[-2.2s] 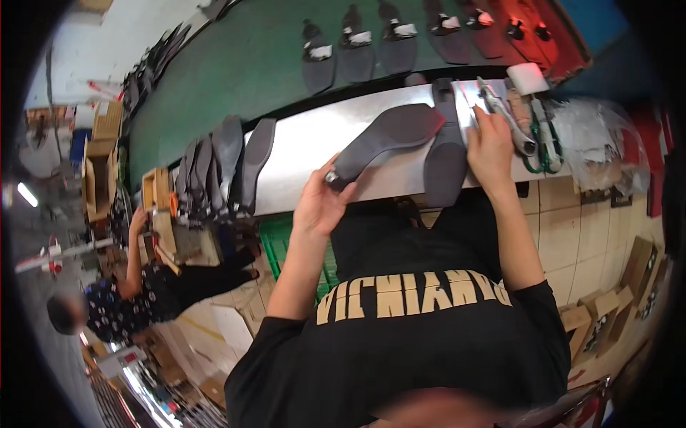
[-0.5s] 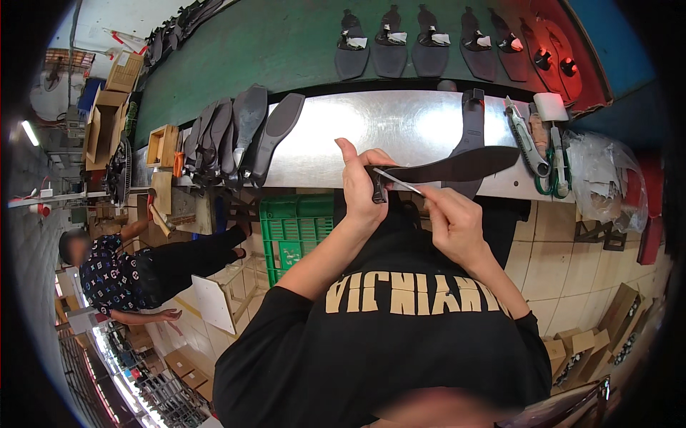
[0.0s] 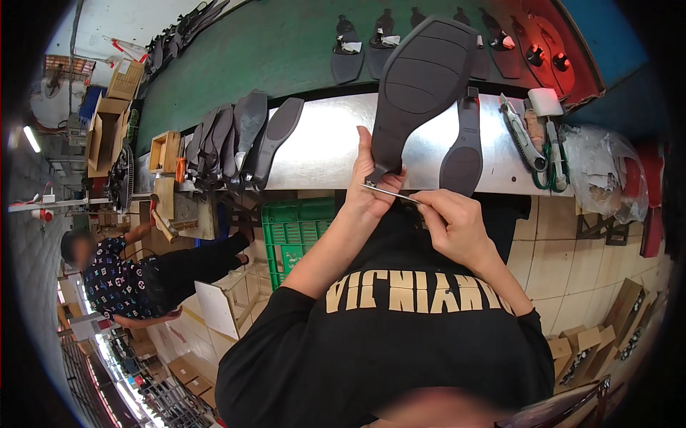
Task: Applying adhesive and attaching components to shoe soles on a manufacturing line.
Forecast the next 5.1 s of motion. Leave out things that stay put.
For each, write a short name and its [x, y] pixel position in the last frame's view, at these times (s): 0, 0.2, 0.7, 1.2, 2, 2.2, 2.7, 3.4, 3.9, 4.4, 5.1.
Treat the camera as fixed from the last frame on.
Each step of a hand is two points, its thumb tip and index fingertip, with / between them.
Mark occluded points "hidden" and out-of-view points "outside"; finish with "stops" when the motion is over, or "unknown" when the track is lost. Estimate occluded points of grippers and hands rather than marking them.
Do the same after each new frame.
black shoe sole with heel: [413, 94] [412, 105] [365, 97] [258, 85] [213, 132] [204, 142] [204, 142] [204, 142] [204, 142] [204, 142] hidden
black shoe sole with heel: [464, 150] [464, 150] [464, 150] [464, 150] [462, 153] [409, 193] [408, 212] [412, 218] [412, 221] [400, 218] [190, 147]
wooden-handled awl: [416, 201] [419, 202] [408, 193] [437, 177] [475, 89] [445, 134] [453, 141] [431, 202] [439, 208] [433, 189] [472, 134]
left hand: [352, 128]/[384, 136] [359, 129]/[388, 148] [366, 137]/[379, 154] [244, 134]/[257, 133] [263, 120]/[255, 100] [424, 170]/[419, 108] [430, 199]/[425, 172] [424, 222]/[423, 205] [425, 238]/[420, 221] [410, 193]/[418, 207] [188, 169]/[180, 173]
right hand: [426, 206]/[421, 196] [428, 207]/[425, 199] [411, 198]/[416, 199] [445, 182]/[442, 192] [467, 107]/[470, 88] [439, 141]/[442, 125] [451, 150]/[439, 136] [430, 207]/[423, 173] [441, 214]/[428, 186] [436, 196]/[419, 180] [473, 131]/[467, 114]

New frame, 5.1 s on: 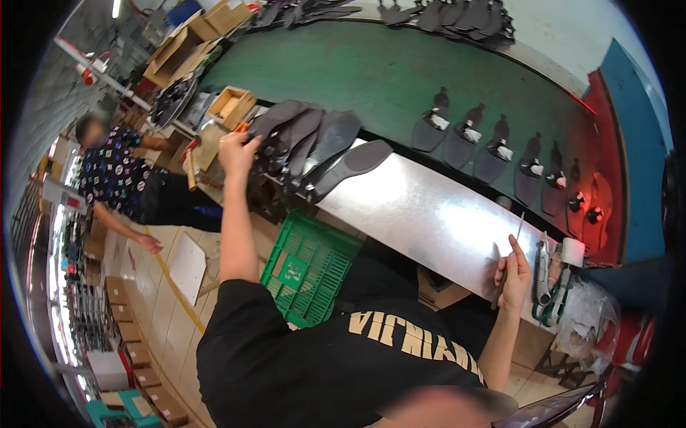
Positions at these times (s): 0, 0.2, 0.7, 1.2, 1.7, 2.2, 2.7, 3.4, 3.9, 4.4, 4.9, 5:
wooden-handled awl: [510, 257] [525, 259] [521, 259] [525, 271] stops
black shoe sole: [431, 127] [431, 127] [432, 128] [462, 128] [491, 277] [471, 284] [471, 285] [476, 291] [482, 297] [475, 296] [474, 299] [471, 300]
glossy black heel: [434, 119] [434, 119] [439, 115] [452, 116] [460, 261] [457, 259] [457, 260] [456, 261] [455, 271] [457, 272] [451, 275] [449, 274]
left hand: [259, 140]/[248, 137] [273, 121]/[252, 104] [438, 120]/[435, 106] [448, 132]/[449, 117] [448, 262]/[460, 246] [447, 262]/[460, 245] [448, 265]/[462, 247] [443, 266]/[456, 252] [435, 271]/[454, 259] [440, 271]/[463, 260] [436, 275]/[455, 261] [434, 275]/[454, 263]
right hand: [512, 255]/[515, 238] [520, 264]/[527, 245] [521, 271]/[530, 251] [525, 279]/[531, 267] [481, 295]/[497, 289] [467, 295]/[481, 273] [466, 295]/[480, 273] [464, 294]/[478, 269] [462, 296]/[475, 271] [460, 293]/[466, 275] [450, 298]/[456, 290] [446, 303]/[453, 291]

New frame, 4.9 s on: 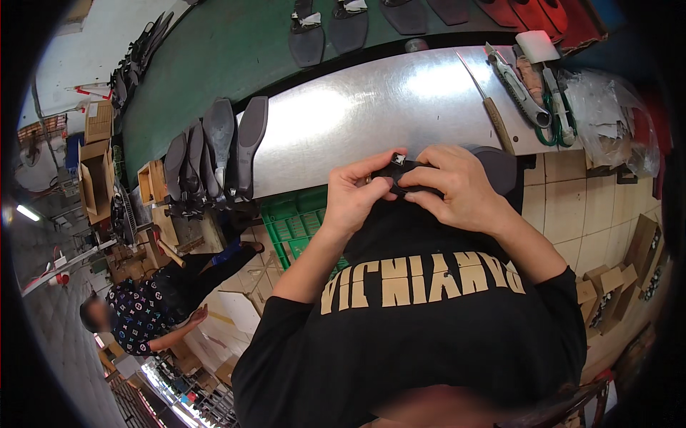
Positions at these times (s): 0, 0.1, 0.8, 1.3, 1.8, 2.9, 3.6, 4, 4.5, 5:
wooden-handled awl: [489, 105] [489, 105] [489, 105] [489, 105] [489, 105] [408, 166] [429, 156] [401, 168] [408, 156] [446, 129]
black shoe sole: [448, 174] [446, 177] [435, 178] [444, 185] [438, 192] [408, 88] [418, 101] [428, 94] [352, 55] [217, 101]
glossy black heel: [397, 170] [395, 170] [385, 171] [390, 186] [392, 189] [373, 155] [364, 154] [359, 147] [369, 149] [233, 138]
left hand: [386, 179]/[394, 150] [385, 180]/[396, 152] [376, 163]/[393, 144] [390, 168]/[403, 166] [400, 175]/[401, 179] [366, 124]/[380, 127] [317, 120]/[373, 137] [305, 113]/[365, 128] [324, 97]/[362, 105] [209, 126]/[218, 123]
right hand: [417, 195]/[415, 183] [417, 203]/[413, 186] [412, 201]/[408, 189] [416, 187]/[419, 170] [421, 187]/[420, 180] [411, 171]/[401, 135] [427, 159]/[408, 143] [409, 173]/[402, 165] [411, 162]/[408, 158] [443, 139]/[438, 143]

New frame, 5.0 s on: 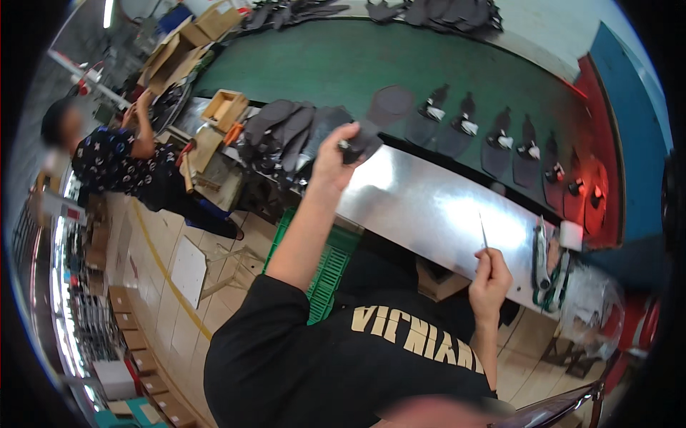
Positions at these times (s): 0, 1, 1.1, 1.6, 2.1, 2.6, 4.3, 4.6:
wooden-handled awl: [488, 251] [522, 246] [524, 246] [528, 252] stops
black shoe sole: [377, 118] [279, 117] stops
black shoe sole: [426, 121] [415, 120] [417, 115] [468, 158] [476, 260] [467, 264] [469, 282] [464, 278]
glossy black heel: [430, 109] [420, 110] [412, 109] [449, 143] [448, 241] [444, 238] [445, 259] [446, 254]
left hand: [345, 124]/[350, 127] [421, 111]/[417, 103] [417, 113]/[411, 106] [446, 156]/[449, 140] [444, 236]/[455, 222] [441, 240]/[452, 225] [433, 256]/[454, 246] [434, 250]/[455, 240]
right hand: [483, 257]/[478, 257] [517, 256]/[528, 238] [519, 258]/[534, 238] [505, 260]/[512, 245] [470, 276]/[488, 271] [463, 277]/[479, 253] [458, 279]/[468, 255] [459, 275]/[467, 258]

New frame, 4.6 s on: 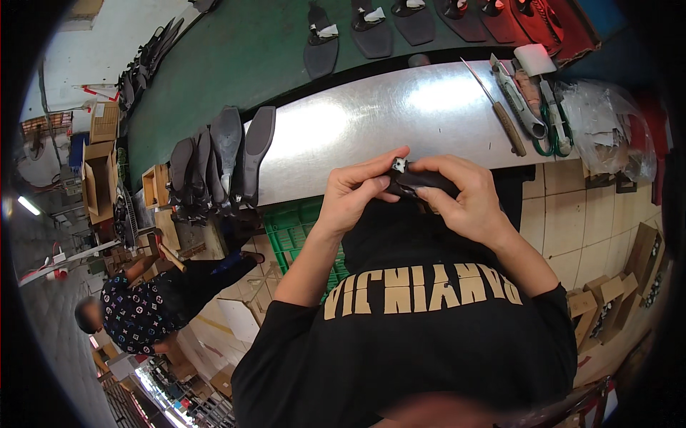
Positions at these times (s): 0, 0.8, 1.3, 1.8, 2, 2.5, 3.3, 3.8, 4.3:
wooden-handled awl: [497, 108] [497, 108] [497, 108] [497, 108] [497, 108] [497, 108] [436, 170] [416, 183] [412, 194]
black shoe sole: [437, 186] [436, 188] [433, 191] [443, 199] [442, 203] [436, 204] [409, 89] [423, 104] [434, 127]
glossy black heel: [400, 174] [399, 172] [386, 179] [392, 192] [392, 196] [387, 199] [369, 161] [381, 167] [374, 169]
left hand: [383, 180]/[397, 156] [390, 179]/[398, 154] [375, 169]/[393, 148] [385, 174]/[404, 172] [389, 180]/[404, 178] [392, 184]/[398, 180] [361, 132]/[374, 133] [373, 136]/[386, 140] [336, 140]/[382, 150]
right hand: [426, 192]/[421, 168] [415, 203]/[419, 187] [414, 204]/[414, 190] [418, 191]/[428, 190] [419, 192]/[428, 190] [419, 190]/[420, 187] [438, 173]/[430, 149] [417, 188]/[410, 148] [413, 190]/[405, 160]

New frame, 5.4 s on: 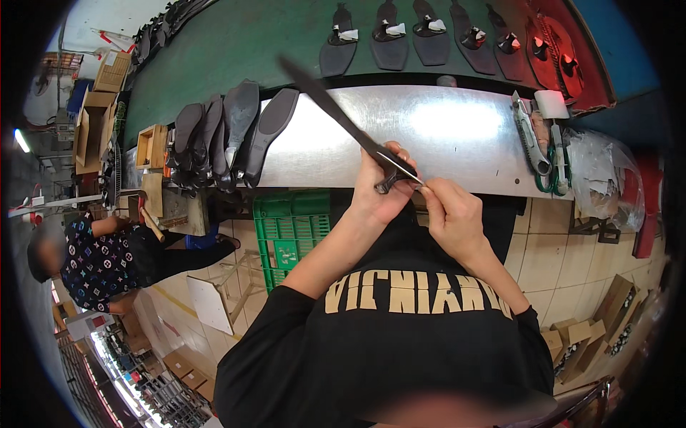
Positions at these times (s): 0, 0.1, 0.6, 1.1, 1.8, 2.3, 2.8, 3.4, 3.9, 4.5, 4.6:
wooden-handled awl: [422, 184] [420, 186] [405, 197] [500, 134] [503, 128] [518, 142] stops
black shoe sole: [338, 116] [372, 97] [343, 90] [245, 124] stops
black shoe sole: [338, 48] [338, 48] [338, 48] [338, 48] [332, 32] [486, 165] [443, 182] [451, 193] [456, 192] [452, 201] [452, 202]
glossy black heel: [390, 177] [388, 175] [352, 155] [264, 153] stops
glossy black heel: [341, 35] [341, 35] [341, 35] [341, 35] [327, 45] [419, 154] [406, 164] [410, 176] [418, 179] [412, 180] [411, 180]
left hand: [358, 133]/[389, 154] [354, 132]/[392, 154] [301, 115]/[346, 124] [231, 94]/[209, 90] [340, 46]/[330, 39] [415, 157]/[421, 138] [404, 171]/[410, 145] [402, 185]/[415, 162] [411, 187]/[426, 163] [407, 187]/[420, 162] [408, 186]/[420, 161]
right hand: [429, 189]/[431, 190] [424, 191]/[428, 194] [418, 198]/[416, 198] [504, 140]/[500, 128] [502, 144]/[502, 123] [480, 173]/[491, 158] [454, 202]/[453, 169] [452, 204]/[448, 172] [450, 200]/[449, 172] [434, 216]/[437, 199] [432, 213]/[437, 199]

